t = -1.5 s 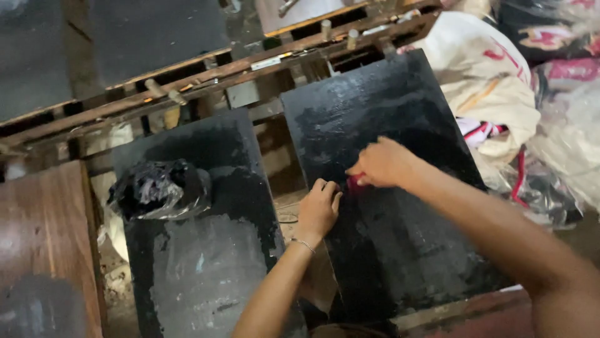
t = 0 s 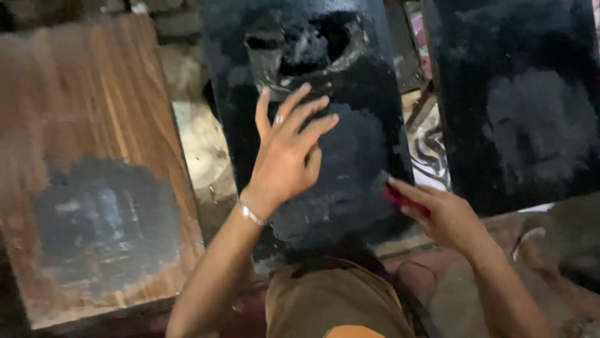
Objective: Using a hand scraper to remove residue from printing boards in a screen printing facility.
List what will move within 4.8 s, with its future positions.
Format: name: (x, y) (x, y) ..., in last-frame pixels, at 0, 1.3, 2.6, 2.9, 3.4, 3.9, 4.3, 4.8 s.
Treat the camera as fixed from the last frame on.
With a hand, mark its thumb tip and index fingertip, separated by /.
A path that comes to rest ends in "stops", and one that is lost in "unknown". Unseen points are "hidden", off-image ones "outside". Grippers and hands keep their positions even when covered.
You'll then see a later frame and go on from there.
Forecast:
scraper with pink cloth-wrapped handle: (399, 196) (377, 248) (255, 213) (240, 144) (307, 259) (287, 185) (268, 130) (323, 261)
left hand: (312, 137)/(337, 121) (258, 278)/(256, 264) (231, 261)/(233, 238) (231, 269)/(224, 242) (299, 257)/(312, 275) (276, 191)/(289, 206) (258, 122)/(270, 134) (315, 255)/(323, 272)
right hand: (402, 207)/(390, 181) (381, 261)/(370, 241) (255, 225)/(262, 203) (232, 152)/(241, 123) (302, 284)/(303, 247) (285, 212)/(284, 185) (272, 139)/(274, 126) (322, 290)/(316, 248)

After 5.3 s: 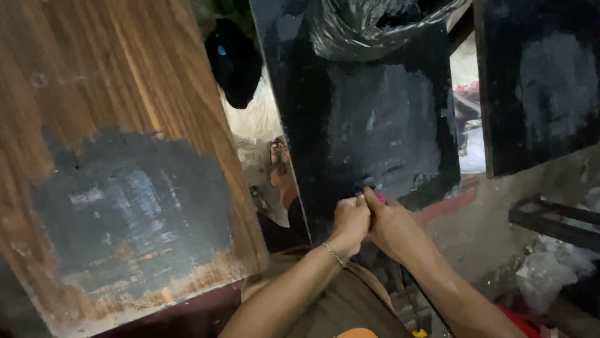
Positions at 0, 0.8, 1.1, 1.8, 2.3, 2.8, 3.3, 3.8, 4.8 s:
scraper with pink cloth-wrapped handle: (377, 199) (331, 102) (353, 126) (389, 233) (365, 225) (335, 119) (383, 184) (387, 208) (387, 175)
left hand: (360, 197)/(371, 207) (320, 88)/(326, 100) (335, 95)/(336, 102) (375, 212)/(371, 232) (366, 226)/(382, 227) (333, 116)/(349, 122) (387, 179)/(399, 198) (379, 214)/(391, 219) (383, 180)/(389, 186)
right hand: (369, 233)/(369, 190) (338, 103)/(336, 99) (359, 145)/(352, 111) (390, 233)/(394, 194) (376, 256)/(368, 219) (340, 139)/(341, 129) (392, 214)/(385, 170) (392, 238)/(382, 199) (402, 203)/(387, 174)

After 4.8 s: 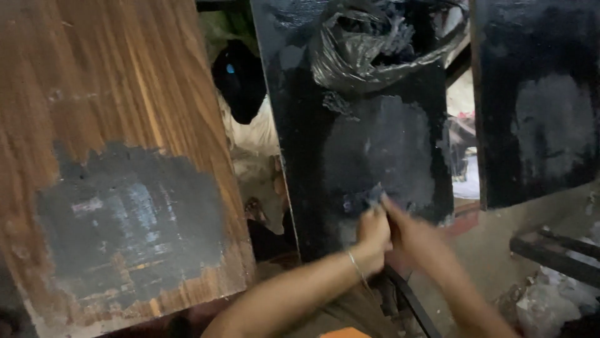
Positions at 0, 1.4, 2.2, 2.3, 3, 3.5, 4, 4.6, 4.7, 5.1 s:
scraper with pink cloth-wrapped handle: (382, 204) (407, 231) (400, 124) (411, 147) (412, 110) (432, 223) (425, 121) (443, 138) (447, 141) (476, 124)
left hand: (379, 209)/(385, 214) (403, 230)/(417, 237) (401, 119)/(393, 126) (403, 150)/(405, 156) (400, 115)/(413, 124) (419, 223)/(429, 235) (423, 123)/(427, 128) (401, 108)/(402, 98) (415, 102)/(416, 92) (437, 105)/(433, 112)
right hand: (396, 234)/(383, 204) (418, 263)/(412, 225) (417, 148)/(401, 128) (425, 170)/(404, 148) (420, 132)/(404, 105) (439, 245)/(429, 215) (446, 143)/(427, 124) (446, 150)/(436, 114) (449, 151)/(438, 116) (477, 143)/(477, 103)

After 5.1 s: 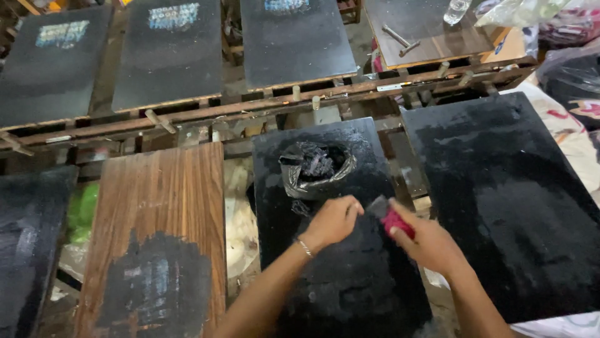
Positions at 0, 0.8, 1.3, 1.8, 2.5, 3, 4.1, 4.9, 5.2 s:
scraper with pink cloth-wrapped handle: (393, 220) (357, 146) (324, 138) (378, 195) (407, 251) (380, 254) (376, 212) (291, 214) (308, 206)
black plastic bag of scrapings: (316, 170) (314, 170) (283, 157) (290, 158) stops
clump of gray scraped residue: (301, 208) (301, 208) (301, 208) (301, 207) (302, 204) (299, 182) hidden hidden hidden
left hand: (357, 206)/(361, 212) (288, 157)/(279, 154) (244, 136)/(226, 106) (298, 207)/(280, 192) (304, 207)/(307, 204) (297, 168)/(304, 170) (283, 227)/(286, 220) (274, 212)/(281, 206) (294, 200)/(294, 194)
right hand: (394, 234)/(392, 204) (343, 153)/(353, 147) (307, 149)/(313, 136) (364, 198)/(373, 186) (394, 253)/(400, 239) (370, 262)/(373, 247) (378, 221)/(370, 207) (295, 224)/(290, 216) (311, 218)/(299, 204)

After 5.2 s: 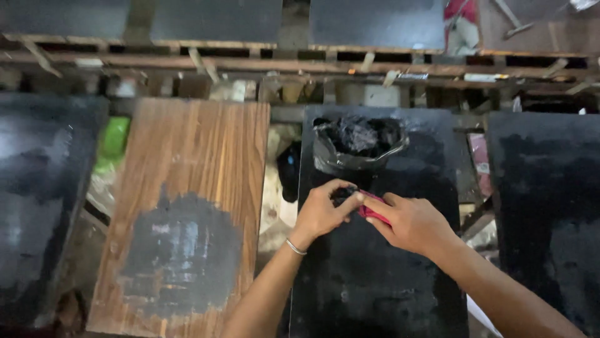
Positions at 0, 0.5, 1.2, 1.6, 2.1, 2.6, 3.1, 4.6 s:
scraper with pink cloth-wrapped handle: (370, 206) (456, 173) (486, 250) (461, 336) (412, 217) (462, 299) (453, 252) (373, 310)
left hand: (359, 198)/(356, 188) (378, 137)/(384, 131) (363, 154)/(384, 134) (363, 255)/(366, 245) (333, 272)/(331, 262) (326, 284)/(330, 273) (319, 282)/(322, 272) (358, 276)/(366, 273)
right hand: (371, 220)/(358, 200) (444, 184)/(457, 154) (481, 258)/(484, 222) outside/(451, 325) (413, 231)/(407, 207) (465, 314)/(463, 290) (459, 264)/(451, 235) (369, 320)/(370, 288)

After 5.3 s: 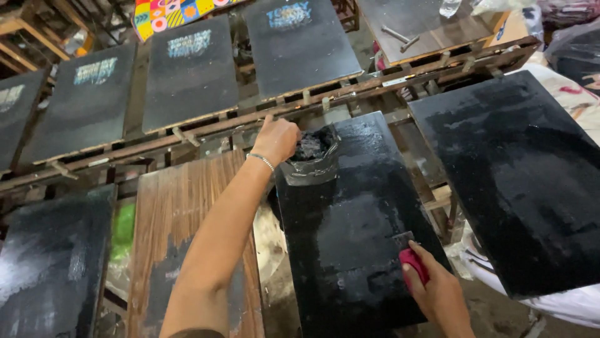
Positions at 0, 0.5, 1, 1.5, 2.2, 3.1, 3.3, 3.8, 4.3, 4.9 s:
scraper with pink cloth-wrapped handle: (412, 261) (371, 301) (339, 279) (318, 226) (324, 210) (340, 208) (362, 260) (358, 219) (404, 316) (389, 235)
left hand: (284, 141)/(285, 149) (304, 209)/(305, 197) (227, 323)/(240, 313) (222, 323)/(234, 312) (227, 311)/(238, 300) (250, 302)/(260, 291) (258, 303)/(268, 294) (262, 296)/(271, 286) (266, 297)/(276, 288) (269, 297)/(278, 288)
right hand: (406, 265)/(412, 242) (369, 324)/(361, 293) (335, 293)/(336, 270) (315, 227)/(315, 205) (322, 212)/(321, 195) (343, 215)/(337, 198) (363, 267)/(361, 242) (359, 223)/(356, 209) (403, 332)/(403, 303) (387, 233)/(390, 211)

